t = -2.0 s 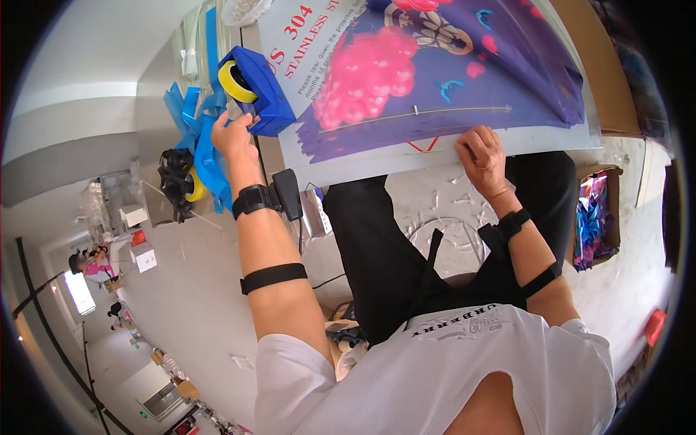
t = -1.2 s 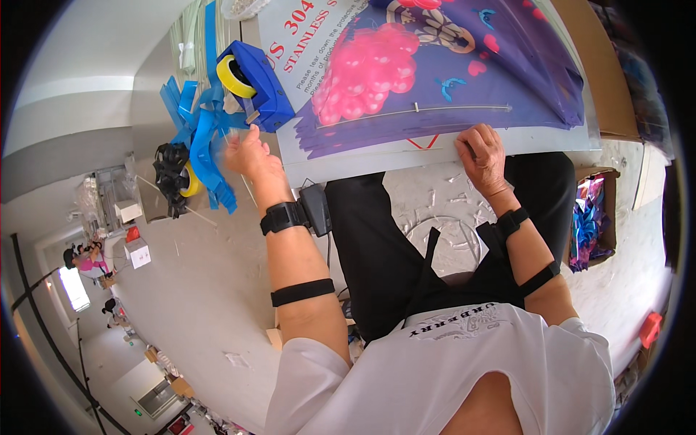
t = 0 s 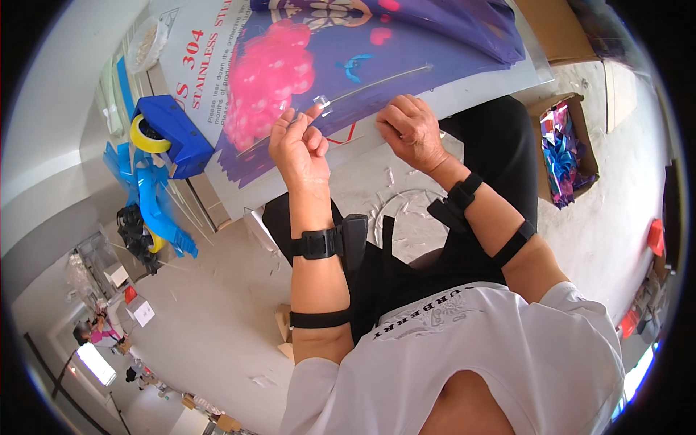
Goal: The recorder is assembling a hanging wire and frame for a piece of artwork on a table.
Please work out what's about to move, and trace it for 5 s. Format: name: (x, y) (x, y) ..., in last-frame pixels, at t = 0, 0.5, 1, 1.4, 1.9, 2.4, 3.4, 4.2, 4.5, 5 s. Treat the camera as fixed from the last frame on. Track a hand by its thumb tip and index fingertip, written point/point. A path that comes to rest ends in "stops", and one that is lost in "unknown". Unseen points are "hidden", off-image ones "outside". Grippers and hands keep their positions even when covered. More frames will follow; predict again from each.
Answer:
left hand: (299, 114)/(293, 110) (310, 104)/(306, 102) (309, 103)/(309, 103) (315, 103)/(310, 98) (299, 111)/(302, 109) (304, 115)/(310, 110) (307, 124)/(289, 109) (331, 129)/(294, 106) (256, 147)/(237, 138) (235, 142)/(231, 142)
right hand: (384, 124)/(389, 120) (379, 106)/(386, 103) (348, 97)/(359, 92) (344, 101)/(357, 91) (331, 93)/(354, 82) (330, 95)/(357, 84) (330, 108)/(355, 90) (354, 125)/(349, 80) (370, 114)/(370, 67) (374, 106)/(370, 66)

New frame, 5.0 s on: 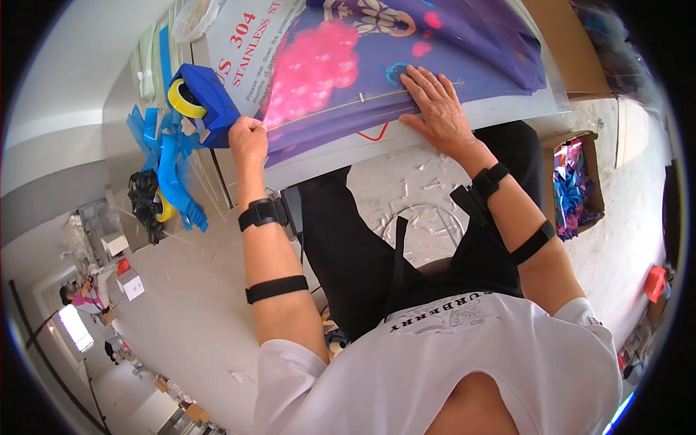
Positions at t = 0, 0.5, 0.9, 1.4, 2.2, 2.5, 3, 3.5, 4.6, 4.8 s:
purple printed kite sheet: (378, 67) (384, 58) outside (471, 44) stops
thin rod with white connector: (362, 99) (356, 89) outside hidden hidden hidden hidden hidden hidden hidden
thin rod with white connector: hidden hidden hidden hidden outside (338, 81) (337, 109) (339, 114) (353, 109) (354, 109)
left hand: (267, 125)/(262, 125) (250, 131)/(240, 126) (326, 126)/(312, 109) (323, 131)/(310, 112) (327, 127)/(313, 108) (321, 131)/(314, 112) (333, 118)/(333, 112) (334, 117)/(335, 114) (347, 115)/(350, 111) (348, 114)/(349, 110)
right hand: (405, 112)/(408, 75) (439, 77)/(437, 72) (452, 15)/(457, 15) (520, 7)/(521, 8) (503, 9)/(501, 8) (430, 74)/(429, 72) (427, 89)/(427, 88) (428, 89)/(427, 87) (424, 92)/(425, 92) (423, 92)/(425, 91)

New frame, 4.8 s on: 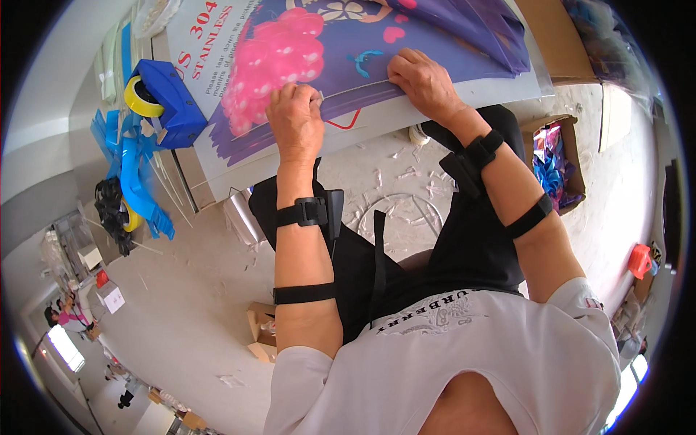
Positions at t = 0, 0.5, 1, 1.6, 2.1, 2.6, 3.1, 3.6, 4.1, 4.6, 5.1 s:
thin plain stick: hidden hidden hidden hidden hidden hidden hidden (248, 167) (260, 194) (261, 206) (260, 205)
long strip of clear tape: hidden hidden hidden hidden hidden hidden hidden hidden hidden (189, 164) (255, 222)
left hand: (315, 102)/(317, 98) (318, 102)/(319, 98) (326, 100)/(326, 96) (325, 100)/(325, 98) (321, 98)/(321, 97) (322, 100)/(322, 97) (189, 137)/(184, 134) (159, 130)/(163, 128) (164, 118)/(159, 128) (198, 177)/(200, 189) (325, 286)/(326, 296)
right hand: (397, 75)/(400, 74) (394, 76)/(399, 73) (396, 75)/(400, 72) (395, 75)/(398, 73) (393, 74)/(398, 71) (394, 76)/(397, 73) (342, 132)/(336, 122) (327, 190)/(328, 188) (310, 229)/(314, 233) (297, 234)/(305, 240) (301, 229)/(307, 232)

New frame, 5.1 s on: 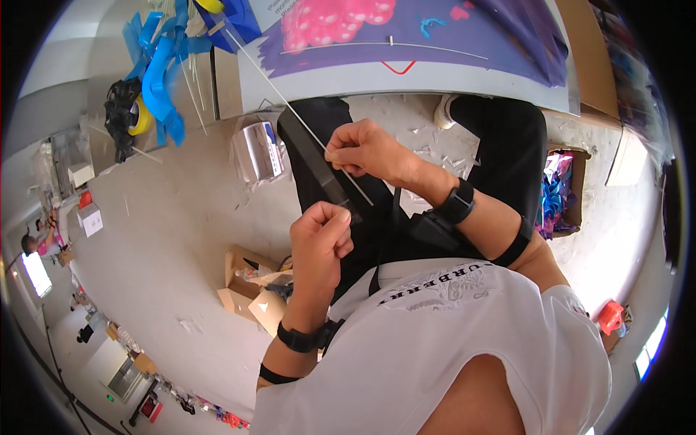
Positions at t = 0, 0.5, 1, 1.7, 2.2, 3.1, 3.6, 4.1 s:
long strip of clear tape: (291, 128) hidden hidden hidden hidden hidden hidden (380, 124)
left hand: (345, 213)/(343, 224) (294, 245)/(291, 253) (292, 248)/(291, 251) (305, 261)/(299, 261) (300, 255)/(297, 259) (289, 252)/(286, 255) (283, 250)/(282, 251) (279, 202)/(280, 197)
right hand: (332, 153)/(336, 158) (398, 87)/(396, 82) (380, 74)/(382, 69) (229, 32)/(233, 30) (235, 36)/(240, 38) (231, 37)/(233, 35) (231, 38)/(239, 34) (496, 66)/(496, 67)

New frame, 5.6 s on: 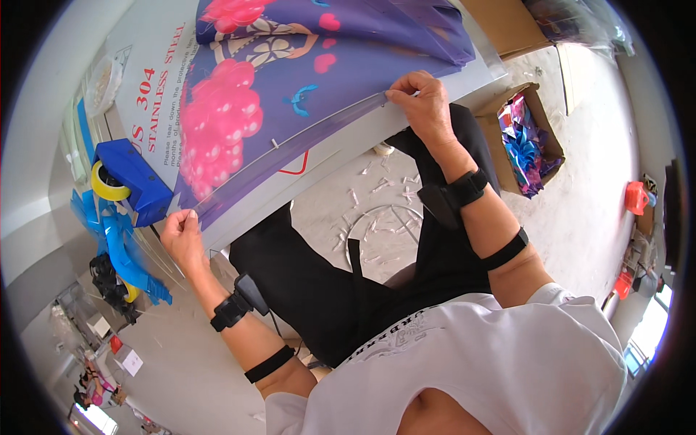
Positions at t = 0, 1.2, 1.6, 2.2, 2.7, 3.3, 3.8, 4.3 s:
left hand: (193, 212)/(192, 212) (190, 207)/(188, 208) (191, 207)/(190, 209) (195, 205)/(194, 206) (201, 201)/(199, 203) (201, 199)/(199, 202) (198, 200)/(197, 202) (198, 207)/(196, 205)
right hand: (392, 95)/(396, 94) (380, 92)/(388, 93) (379, 90)/(390, 92) (383, 86)/(395, 88) (382, 84)/(396, 88) stops

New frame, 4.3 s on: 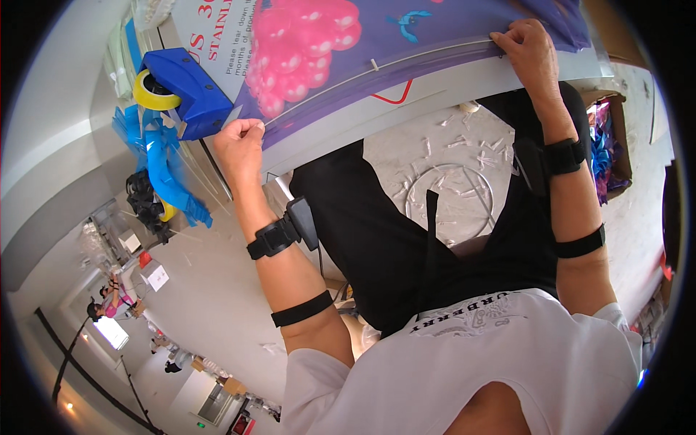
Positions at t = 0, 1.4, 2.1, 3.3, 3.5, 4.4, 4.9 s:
left hand: (261, 123)/(260, 121) (262, 119)/(255, 123) (289, 142)/(270, 117) (290, 147)/(264, 118) (239, 140)/(218, 126) (176, 130)/(179, 130) (185, 133)/(184, 136)
right hand: (496, 32)/(514, 42) (496, 31)/(517, 43) (499, 34)/(513, 41) (482, 72)/(511, 34) (490, 78)/(494, 54) (435, 120)/(427, 113) (443, 118)/(433, 109)

